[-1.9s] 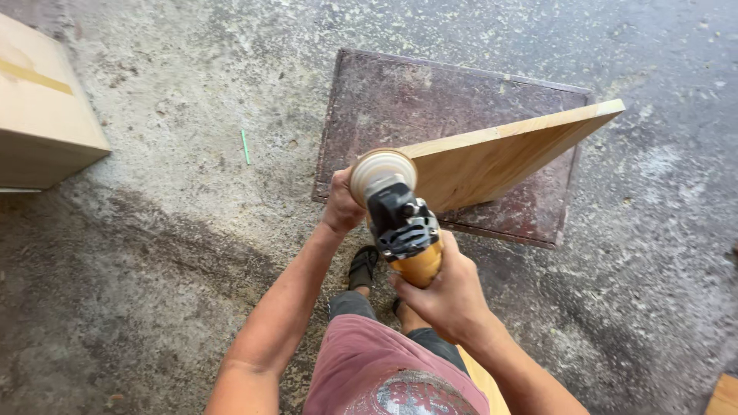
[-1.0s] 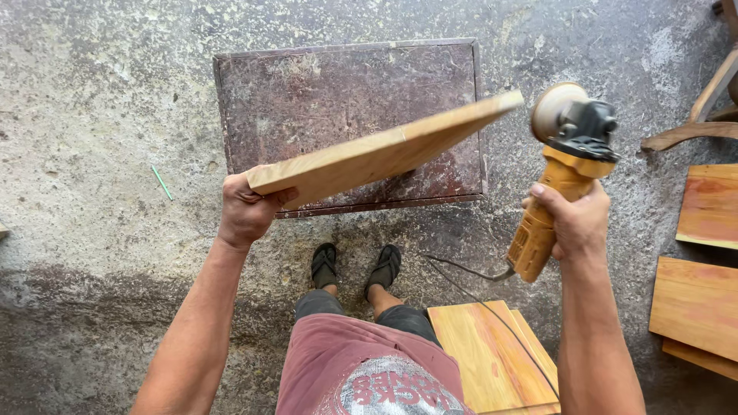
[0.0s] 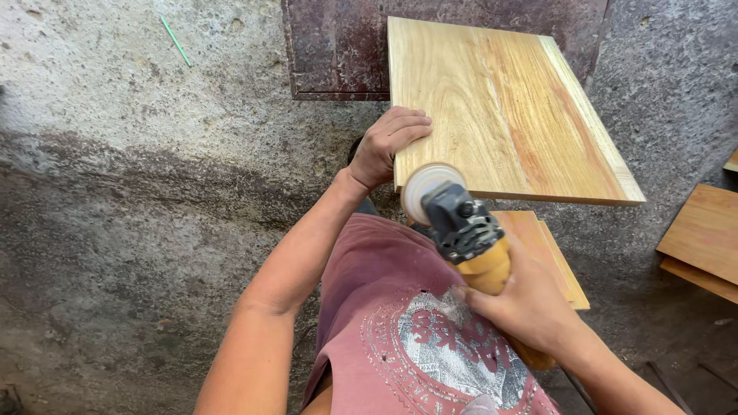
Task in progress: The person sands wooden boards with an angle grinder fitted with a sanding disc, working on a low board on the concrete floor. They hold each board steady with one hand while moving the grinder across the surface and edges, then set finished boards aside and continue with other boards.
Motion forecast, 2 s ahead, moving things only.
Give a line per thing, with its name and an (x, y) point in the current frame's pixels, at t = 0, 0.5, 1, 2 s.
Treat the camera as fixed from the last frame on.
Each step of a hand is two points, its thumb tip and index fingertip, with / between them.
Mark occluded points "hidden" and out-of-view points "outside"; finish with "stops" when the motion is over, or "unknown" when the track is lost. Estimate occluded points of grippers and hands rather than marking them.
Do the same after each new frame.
light wooden board: (496, 113) (490, 118) (528, 91) (465, 37)
yellow and black angle grinder: (479, 256) (511, 273) (706, 292) (526, 160)
left hand: (426, 151)/(427, 130) (417, 155)/(424, 136) (446, 108)/(451, 84) (391, 28)/(353, 9)
right hand: (459, 291)/(479, 242) (492, 307)/(511, 256) (675, 293)/(684, 283) (503, 173)/(525, 158)

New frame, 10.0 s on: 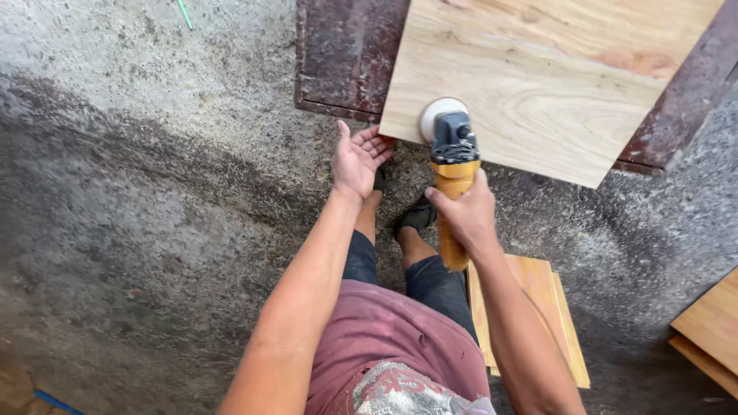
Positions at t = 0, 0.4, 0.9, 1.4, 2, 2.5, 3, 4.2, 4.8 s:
light wooden board: (548, 63) (544, 51) (545, 53) (536, 66) (567, 61) (567, 45) (583, 32) outside outside
yellow and black angle grinder: (453, 175) (437, 155) (440, 163) (568, 195) (482, 169) (535, 142) (490, 126) (584, 128) (541, 110)
left hand: (333, 109)/(386, 116) (327, 106)/(389, 114) (324, 106)/(389, 117) (396, 123)/(392, 122) (369, 108)/(422, 118) (427, 121)/(423, 121) (429, 122)/(423, 123) (437, 128)/(392, 81) (446, 118)/(376, 62)
right hand: (431, 190)/(460, 172) (411, 170)/(441, 145) (420, 182)/(448, 158) (539, 204)/(562, 190) (461, 189)/(487, 169) (501, 157)/(525, 138) (461, 149)/(490, 123) (552, 142)/(572, 125) (514, 133)/(535, 112)

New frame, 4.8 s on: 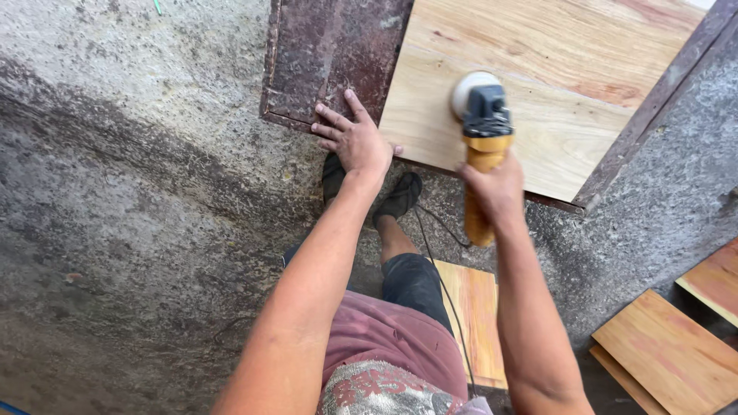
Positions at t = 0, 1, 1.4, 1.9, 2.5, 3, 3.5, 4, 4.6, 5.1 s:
yellow and black angle grinder: (485, 150) (473, 133) (576, 173) (422, 113) (590, 148) (422, 88) (431, 81) (484, 97) (585, 143) (561, 132)
left hand: (404, 145)/(343, 86) (404, 147)/(342, 84) (403, 151)/(343, 89) (396, 135)/(338, 75) (402, 149)/(342, 86) (399, 145)/(342, 83) (404, 146)/(344, 85) (403, 152)/(344, 91) (395, 148)/(334, 87) (487, 215)/(494, 137)
right hand: (461, 167)/(481, 150) (450, 152)/(472, 134) (552, 177)/(570, 166) (409, 132)/(426, 111) (557, 149)/(577, 138) (406, 107)/(434, 88) (408, 99)/(439, 81) (459, 111)/(486, 95) (555, 134)/(569, 129) (540, 119)/(554, 124)

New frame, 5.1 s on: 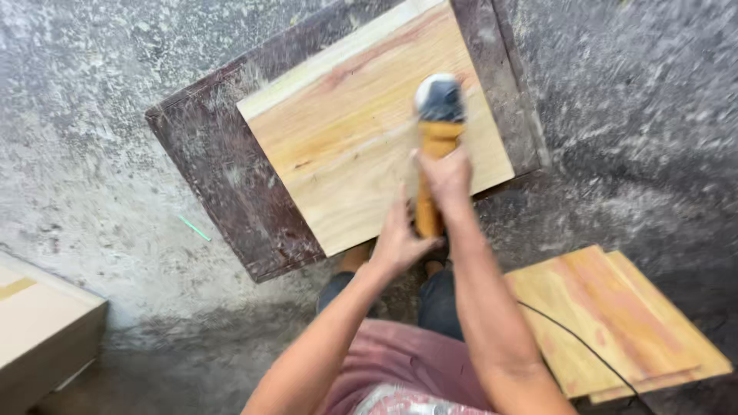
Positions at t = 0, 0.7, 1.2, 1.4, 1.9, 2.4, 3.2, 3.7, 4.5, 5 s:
light wooden board: (375, 133) (375, 133) (375, 133) (375, 133) (375, 133) (375, 133) (398, 136) (411, 126) (411, 136) (410, 136)
yellow and black angle grinder: (438, 144) (448, 146) (464, 165) (488, 207) (408, 187) (478, 170) (456, 215) (385, 198) (440, 210) (438, 216)
left hand: (440, 244)/(399, 184) (452, 211)/(420, 157) (476, 223)/(438, 172) (479, 264)/(454, 207) (437, 238)/(415, 203) (487, 232)/(456, 192) (330, 193)/(287, 171) (352, 212)/(315, 187) stops
right hand: (409, 153)/(432, 141) (418, 156)/(447, 149) (440, 171)/(469, 167) (458, 207)/(483, 204) (388, 198)/(412, 188) (446, 184)/(469, 169) (430, 227)/(455, 207) (371, 215)/(394, 193) (426, 228)/(447, 204) (422, 232)/(445, 207)

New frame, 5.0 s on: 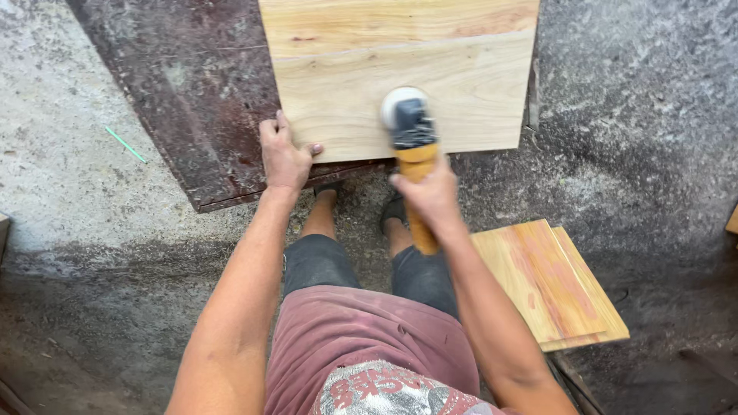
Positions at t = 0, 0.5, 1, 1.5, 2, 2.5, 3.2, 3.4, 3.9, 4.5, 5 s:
light wooden board: (399, 63) (411, 47) (415, 39) (417, 34) (418, 31) (416, 32) (410, 38) (409, 32) (409, 20) (412, 26) (411, 14)
yellow and black angle grinder: (415, 161) (463, 103) (402, 90) (415, 91) (462, 67) (344, 52) (548, 41) (451, 33) (353, 23) outside outside
left hand: (325, 145)/(278, 105) (325, 142)/(279, 106) (326, 141)/(279, 105) (326, 143)/(280, 106) (327, 144)/(281, 108) (323, 144)/(279, 105) (326, 140)/(281, 107) (326, 102)/(269, 69) (324, 87)/(263, 49) stops
right hand: (396, 176)/(424, 153) (433, 116)/(453, 94) (378, 108)/(398, 86) (389, 109)/(409, 85) (432, 77)/(455, 59) (321, 75)/(346, 45) (510, 53)/(530, 37) (423, 53)/(445, 28) (335, 50)/(358, 19) (479, 5)/outside (313, 22)/outside

